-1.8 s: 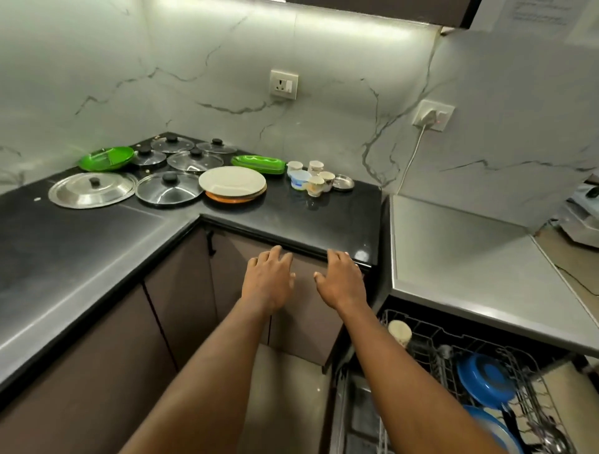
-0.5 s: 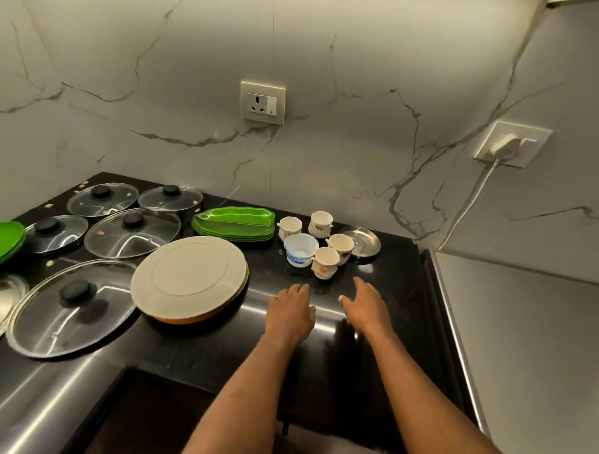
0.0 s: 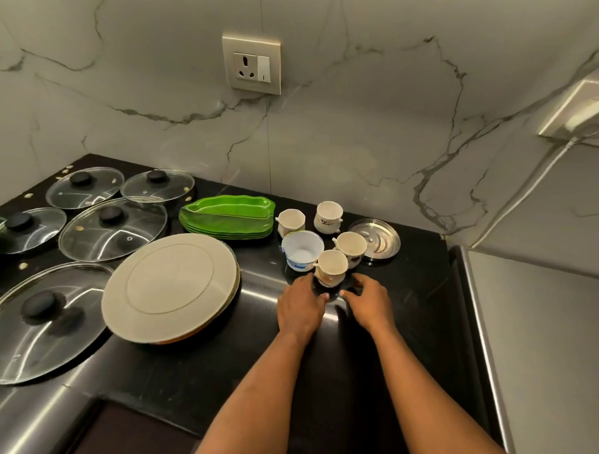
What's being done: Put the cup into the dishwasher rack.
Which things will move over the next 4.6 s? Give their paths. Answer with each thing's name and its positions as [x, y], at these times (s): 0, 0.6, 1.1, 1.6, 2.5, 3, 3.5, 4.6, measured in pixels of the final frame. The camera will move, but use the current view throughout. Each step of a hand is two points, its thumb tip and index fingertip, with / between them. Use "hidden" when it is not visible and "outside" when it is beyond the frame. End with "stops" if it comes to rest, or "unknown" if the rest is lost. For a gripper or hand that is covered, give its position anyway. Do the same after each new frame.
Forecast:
cream teacup with orange print: [331, 268] [331, 268] [322, 291] [325, 413] outside outside outside outside
left hand: [329, 293]/[319, 279] [327, 285]/[322, 279] [312, 311]/[306, 296] [313, 444]/[312, 411] outside unknown
right hand: [341, 292]/[351, 274] [331, 288]/[336, 271] [319, 315]/[329, 295] outside/[331, 437] outside unknown

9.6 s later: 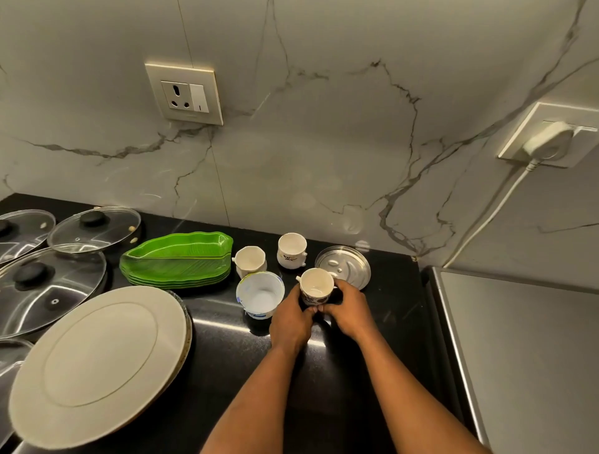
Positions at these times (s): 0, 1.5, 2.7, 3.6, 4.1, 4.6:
white teacup with dark floral print: [316, 286] outside hidden outside outside outside
left hand: [318, 310]/[311, 287] outside unknown
right hand: [319, 310]/[327, 281] outside unknown

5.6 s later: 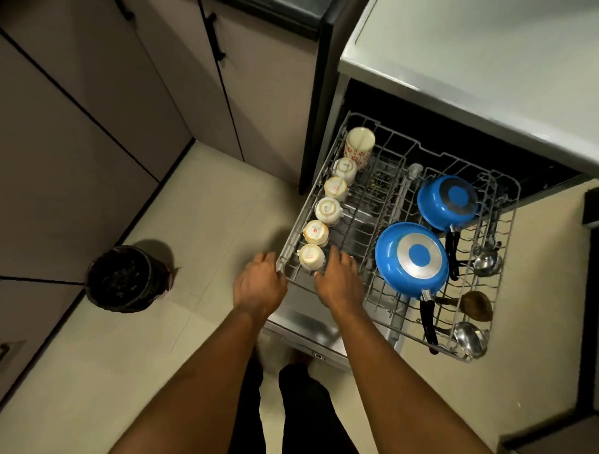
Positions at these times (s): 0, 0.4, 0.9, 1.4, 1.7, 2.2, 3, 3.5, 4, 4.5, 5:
left hand: [279, 269]/[275, 254] [232, 227]/[229, 191] [71, 71]/[64, 13] outside outside outside outside outside outside outside outside
right hand: [316, 270]/[334, 244] [282, 220]/[302, 180] [131, 69]/[159, 4] outside outside outside outside outside outside outside outside

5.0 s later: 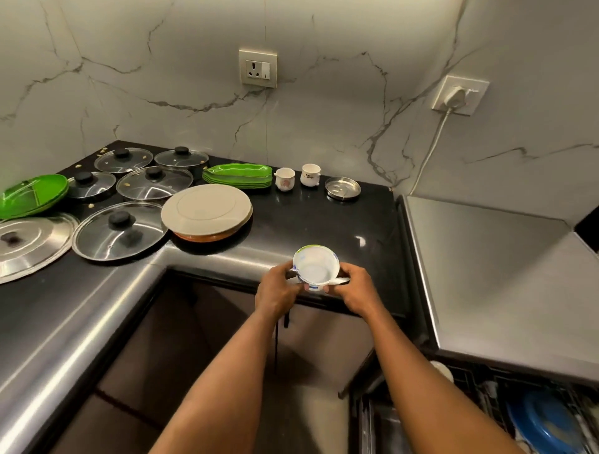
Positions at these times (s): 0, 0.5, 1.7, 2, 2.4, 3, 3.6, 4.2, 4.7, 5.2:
white plastic cup with blue label: [315, 266] [370, 375] outside outside outside outside outside outside outside hidden
left hand: [313, 293]/[304, 268] [374, 425]/[352, 378] outside outside outside outside outside outside outside outside
right hand: [327, 296]/[329, 273] [391, 424]/[388, 382] outside outside outside outside outside outside outside outside

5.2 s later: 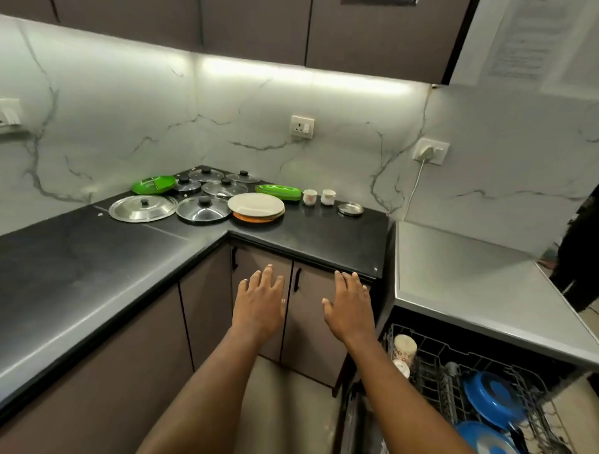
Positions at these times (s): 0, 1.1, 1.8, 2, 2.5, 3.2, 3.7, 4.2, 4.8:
white teacup with pink flower: [310, 197] [310, 197] [310, 197] [310, 197] [310, 197] [310, 196] [312, 195] [308, 198] [310, 217]
left hand: [284, 295]/[281, 269] [302, 232]/[302, 218] [300, 205]/[302, 196] [301, 206]/[302, 197] [305, 197]/[302, 195] [311, 201]/[308, 198] [312, 199]/[310, 196] [308, 201]/[305, 198] [307, 221]/[305, 216]
right hand: [324, 294]/[339, 266] [330, 230]/[341, 215] [327, 208]/[337, 196] [322, 207]/[333, 197] [316, 199]/[321, 196] [310, 204]/[312, 197] [314, 203]/[314, 198] [309, 206]/[312, 201] [310, 226]/[315, 221]

